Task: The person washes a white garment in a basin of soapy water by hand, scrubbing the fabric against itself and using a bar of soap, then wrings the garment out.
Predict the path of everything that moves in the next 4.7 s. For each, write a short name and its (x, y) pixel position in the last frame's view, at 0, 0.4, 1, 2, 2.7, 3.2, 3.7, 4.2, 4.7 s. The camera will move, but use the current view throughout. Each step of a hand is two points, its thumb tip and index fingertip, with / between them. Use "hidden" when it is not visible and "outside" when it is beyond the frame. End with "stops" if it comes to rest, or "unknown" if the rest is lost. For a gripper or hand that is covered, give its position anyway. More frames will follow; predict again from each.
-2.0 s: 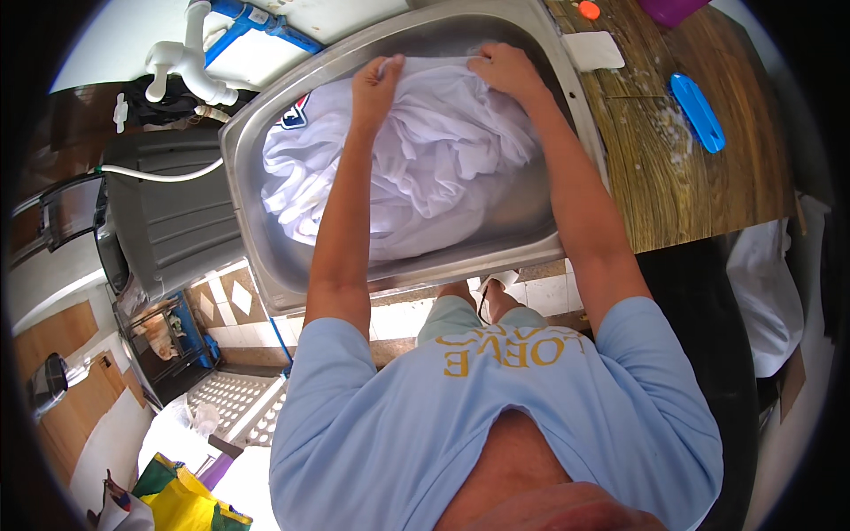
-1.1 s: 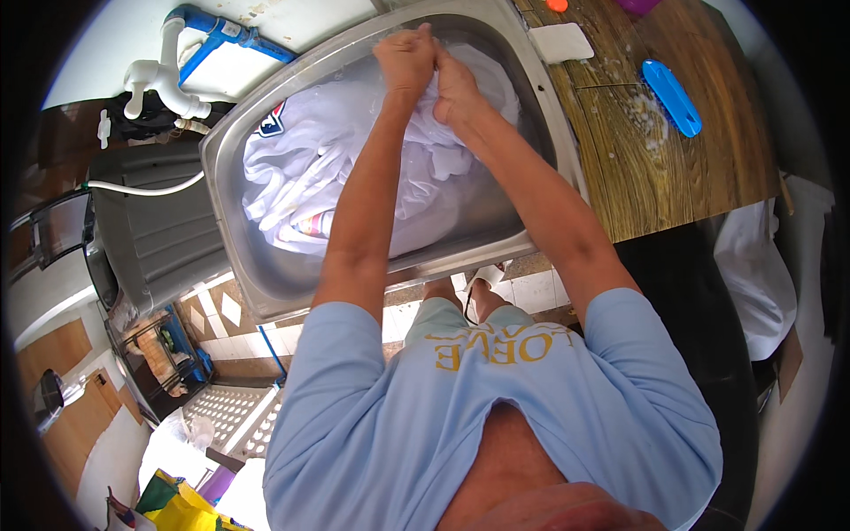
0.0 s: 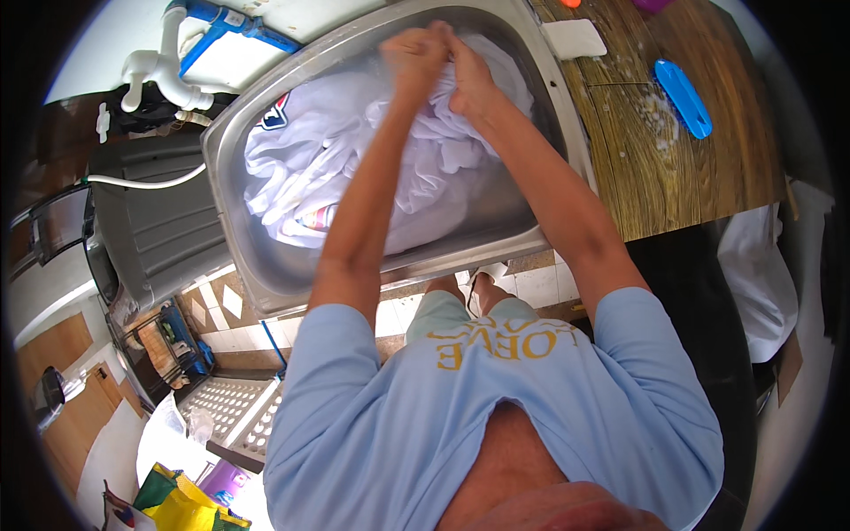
white garment with logo patch: (372, 153) (382, 143) (384, 148) (391, 147) (383, 145) (382, 149) (375, 157) (381, 155) (384, 154)
left hand: (449, 28)/(439, 50) (396, 48)/(394, 69) (384, 53)/(400, 70) (381, 22)/(393, 51) (460, 26)/(453, 46) (357, 64)/(359, 86) (350, 58)/(360, 73) (390, 73)/(397, 71) (401, 75)/(407, 73)
right hand: (445, 29)/(438, 48) (466, 23)/(479, 29) (458, 31)/(449, 34) (482, 16)/(481, 41) (493, 35)/(463, 45) (469, 7)/(460, 34) (432, 32)/(447, 45) (433, 49)/(441, 51) (448, 47)/(452, 41)

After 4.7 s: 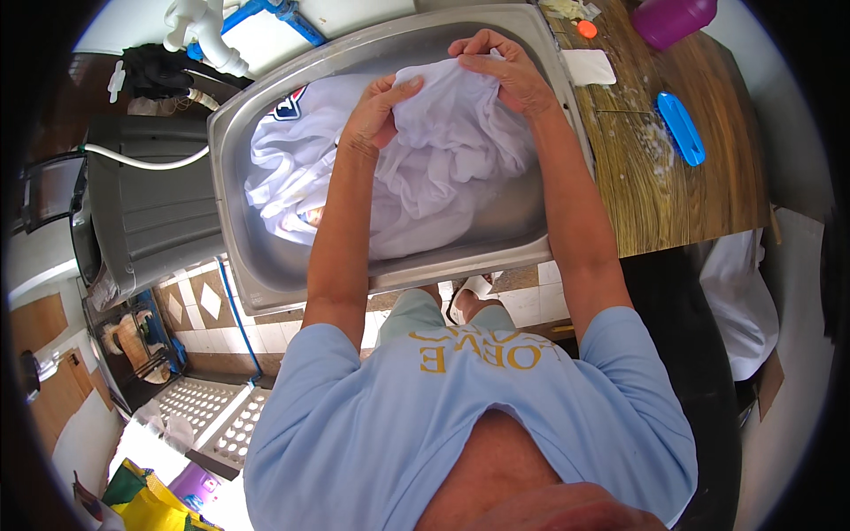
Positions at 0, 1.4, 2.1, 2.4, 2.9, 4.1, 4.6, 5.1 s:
white garment with logo patch: (394, 159) (412, 152) (388, 156) (384, 162) (383, 161) (379, 171) (393, 166) (390, 156)
left hand: (419, 83)/(423, 83) (526, 28)/(528, 34) (466, 42)/(458, 53) (449, 48)/(444, 47) (462, 58)/(460, 55) (427, 67)/(421, 71) (411, 58)/(409, 72) (462, 59)/(457, 62)
right hand: (467, 62)/(472, 56) (519, 49)/(486, 41) (478, 42)/(455, 47) (461, 50)/(432, 55) (473, 66)/(447, 70) (427, 73)/(411, 77) (452, 60)/(431, 70) (465, 70)/(446, 79)

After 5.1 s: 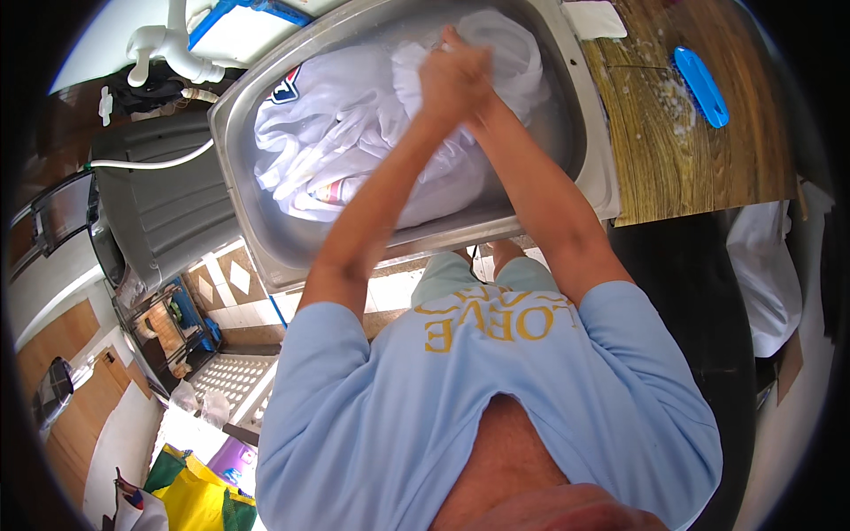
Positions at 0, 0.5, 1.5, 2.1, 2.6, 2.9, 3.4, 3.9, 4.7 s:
left hand: (445, 22)/(441, 26) (455, 17)/(449, 28) (298, 26)/(329, 45) (317, 14)/(324, 18) (282, 38)/(287, 43) (280, 50)/(284, 56) (303, 42)/(306, 49) (405, 41)/(389, 57) (386, 36)/(385, 36)
right hand: (451, 33)/(432, 44) (468, 31)/(453, 45) (454, 39)/(451, 36) outside outside outside/(466, 1) (459, 13)/(449, 5) (462, 31)/(468, 38) outside/(455, 1)

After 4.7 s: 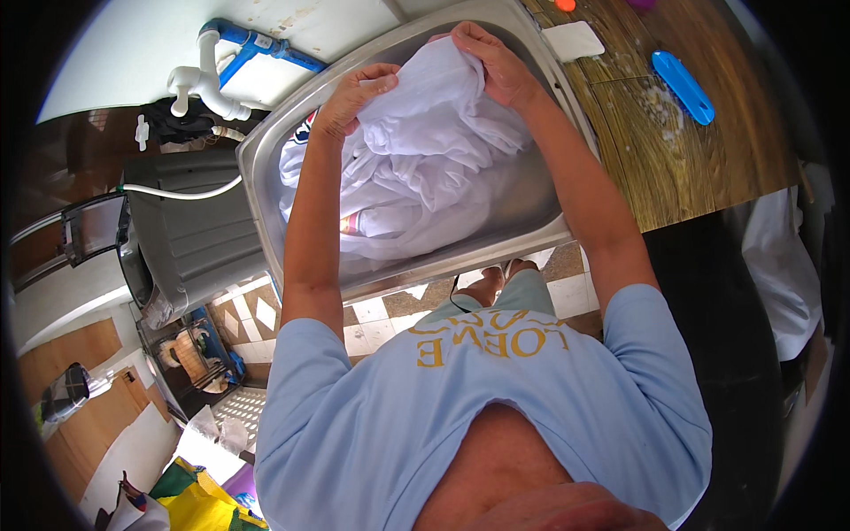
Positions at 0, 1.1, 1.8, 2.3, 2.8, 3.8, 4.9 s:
white garment with logo patch: (405, 157) (418, 151) (418, 145) (404, 152) (397, 167) (401, 162) (405, 170)
left hand: (396, 76)/(396, 77) (406, 47)/(416, 41) (555, 61)/(548, 55) (401, 67)/(405, 68) (464, 69)/(459, 69) (446, 51)/(444, 61) (428, 84)/(415, 94)
right hand: (456, 37)/(454, 41) (468, 51)/(456, 60) (501, 54)/(469, 48) (470, 40)/(477, 49) (463, 59)/(438, 71) (471, 60)/(450, 69) (465, 74)/(475, 68)

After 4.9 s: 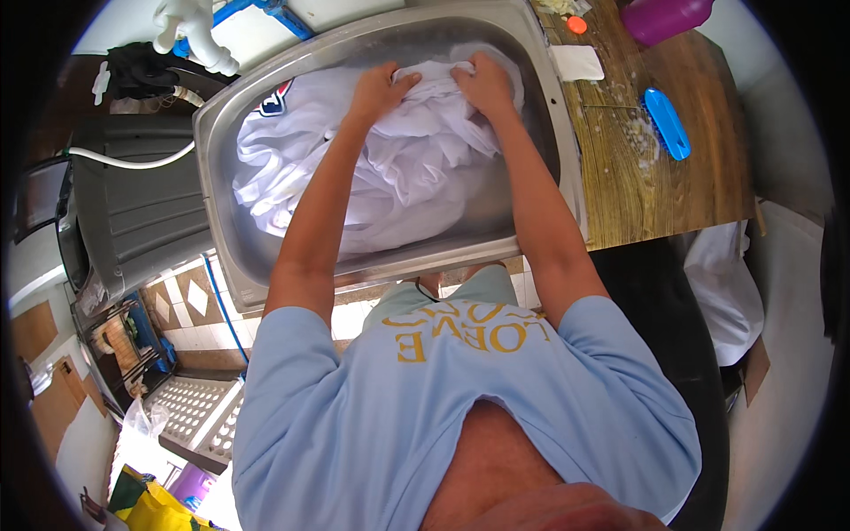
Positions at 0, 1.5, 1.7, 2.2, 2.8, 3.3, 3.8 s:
left hand: (417, 72)/(399, 80) (478, 54)/(468, 75) (418, 36)/(402, 63) (388, 40)/(401, 54) (468, 63)/(460, 72) (408, 88)/(388, 95) (485, 67)/(481, 81)
right hand: (457, 69)/(467, 65) (467, 54)/(454, 73) (435, 49)/(426, 65) (461, 48)/(443, 51) (463, 62)/(446, 65) (448, 75)/(458, 74) (460, 57)/(440, 57)

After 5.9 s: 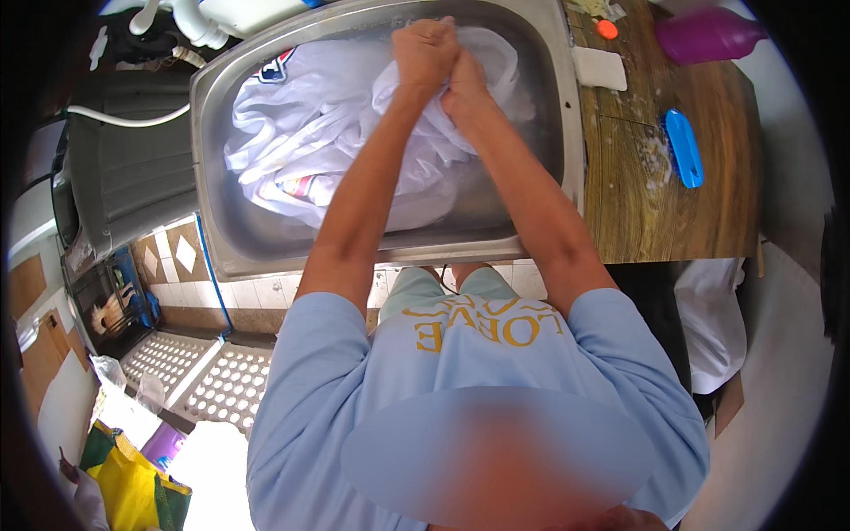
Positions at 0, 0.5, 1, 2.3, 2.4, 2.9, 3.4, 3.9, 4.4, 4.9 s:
left hand: (459, 37)/(451, 44) (393, 6)/(391, 40) (377, 23)/(385, 39) (357, 30)/(363, 13) (372, 29)/(376, 19) (396, 34)/(402, 46) (462, 27)/(456, 43) outside/(422, 21) (391, 22)/(388, 38) (541, 79)/(516, 78)
right hand: (458, 35)/(436, 46) (519, 13)/(519, 43) (484, 79)/(489, 66) (484, 33)/(482, 30) (478, 29)/(478, 27) (484, 25)/(475, 30) (447, 33)/(433, 39) (450, 43)/(462, 46) (534, 34)/(515, 34) (479, 44)/(458, 40)

